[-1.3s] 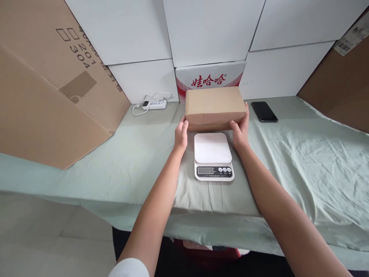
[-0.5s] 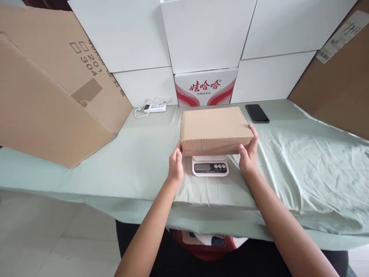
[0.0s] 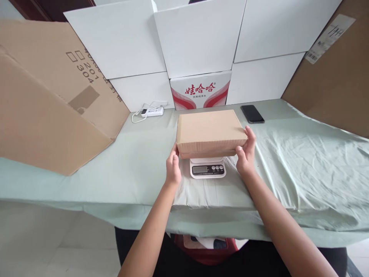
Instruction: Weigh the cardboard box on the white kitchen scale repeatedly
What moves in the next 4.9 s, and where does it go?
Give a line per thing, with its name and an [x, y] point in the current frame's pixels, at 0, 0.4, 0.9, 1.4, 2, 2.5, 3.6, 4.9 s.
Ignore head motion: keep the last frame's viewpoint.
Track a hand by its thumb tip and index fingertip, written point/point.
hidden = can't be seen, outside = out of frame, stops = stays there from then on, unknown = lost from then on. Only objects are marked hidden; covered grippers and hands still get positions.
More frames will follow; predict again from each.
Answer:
small brown cardboard box: [211, 134] [211, 134] [211, 133] [211, 132] [208, 111] [206, 117] stops
left hand: [174, 152]/[180, 140] [174, 152]/[180, 140] [175, 152]/[182, 140] [175, 153]/[182, 141] [180, 123]/[183, 119] [179, 123]/[185, 121] [178, 124]/[178, 121] [179, 124]/[181, 121]
right hand: [236, 148]/[242, 127] [237, 147]/[241, 127] [236, 146]/[241, 127] [236, 147]/[241, 127] [223, 123]/[233, 105] [221, 122]/[229, 109] [229, 122]/[237, 110] [226, 121]/[228, 112]

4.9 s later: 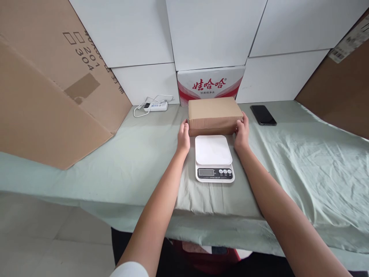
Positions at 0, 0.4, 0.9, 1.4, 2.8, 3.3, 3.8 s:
small brown cardboard box: [214, 115] [215, 116] [220, 109] [224, 135] stops
left hand: [185, 121]/[187, 118] [187, 121]/[192, 119] [187, 123]/[193, 116] [189, 157]/[194, 142] [185, 155]/[186, 138] [183, 155]/[184, 139] [182, 155]/[184, 139]
right hand: [237, 121]/[239, 111] [235, 121]/[233, 116] [243, 125]/[249, 106] [246, 156]/[262, 132] [250, 154]/[265, 131] [251, 154]/[260, 131] [254, 153]/[259, 131]

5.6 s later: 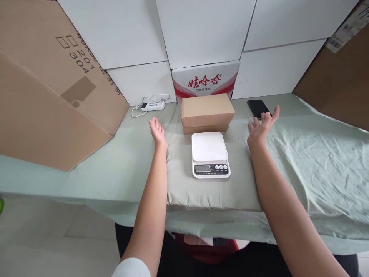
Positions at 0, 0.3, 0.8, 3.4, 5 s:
left hand: [147, 120]/[154, 115] [150, 118]/[159, 114] [181, 119]/[187, 115] [162, 117]/[168, 115] [176, 118]/[184, 116]
right hand: [262, 115]/[277, 109] [258, 112]/[267, 108] [225, 119]/[234, 100] [246, 115]/[252, 103] [231, 119]/[238, 97]

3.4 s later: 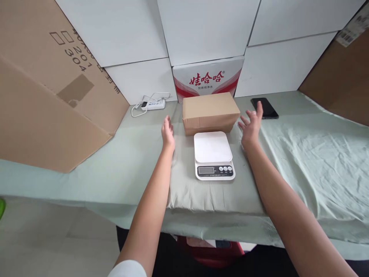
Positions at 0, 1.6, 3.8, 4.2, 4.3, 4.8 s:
left hand: [163, 117]/[169, 114] [178, 118]/[186, 116] [181, 117]/[188, 116] [152, 118]/[161, 113] [145, 120]/[156, 114] [181, 116]/[189, 115]
right hand: [250, 113]/[257, 102] [236, 118]/[243, 95] [233, 117]/[237, 102] [264, 110]/[271, 100] [272, 110]/[275, 101] [235, 116]/[239, 101]

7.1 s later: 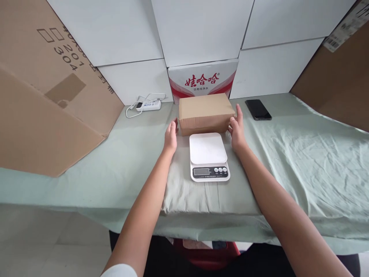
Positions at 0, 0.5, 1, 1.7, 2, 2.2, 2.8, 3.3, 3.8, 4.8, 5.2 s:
small brown cardboard box: [206, 114] [206, 114] [206, 114] [207, 114] [212, 106] [214, 124] [214, 132] [215, 131] [215, 132] [216, 97] [208, 111]
left hand: [170, 118]/[177, 117] [140, 122]/[148, 119] [162, 120]/[167, 123] [181, 120]/[183, 119] unknown
right hand: [231, 118]/[237, 105] [258, 113]/[261, 106] [243, 114]/[238, 116] [227, 120]/[231, 108] [231, 127]/[248, 100] [234, 145]/[257, 115] [238, 147]/[250, 123] [253, 143]/[251, 123] [247, 144]/[247, 123] [245, 115]/[252, 90] [226, 120]/[235, 100]

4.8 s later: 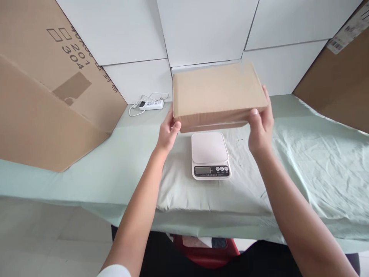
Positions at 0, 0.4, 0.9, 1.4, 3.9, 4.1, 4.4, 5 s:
small brown cardboard box: [218, 98] [210, 112] stops
left hand: [179, 125]/[181, 114] [185, 123]/[186, 119] [186, 122]/[186, 118] stops
right hand: [247, 116]/[254, 91] [228, 121]/[237, 102] [226, 121]/[235, 103] [226, 120]/[234, 104] stops

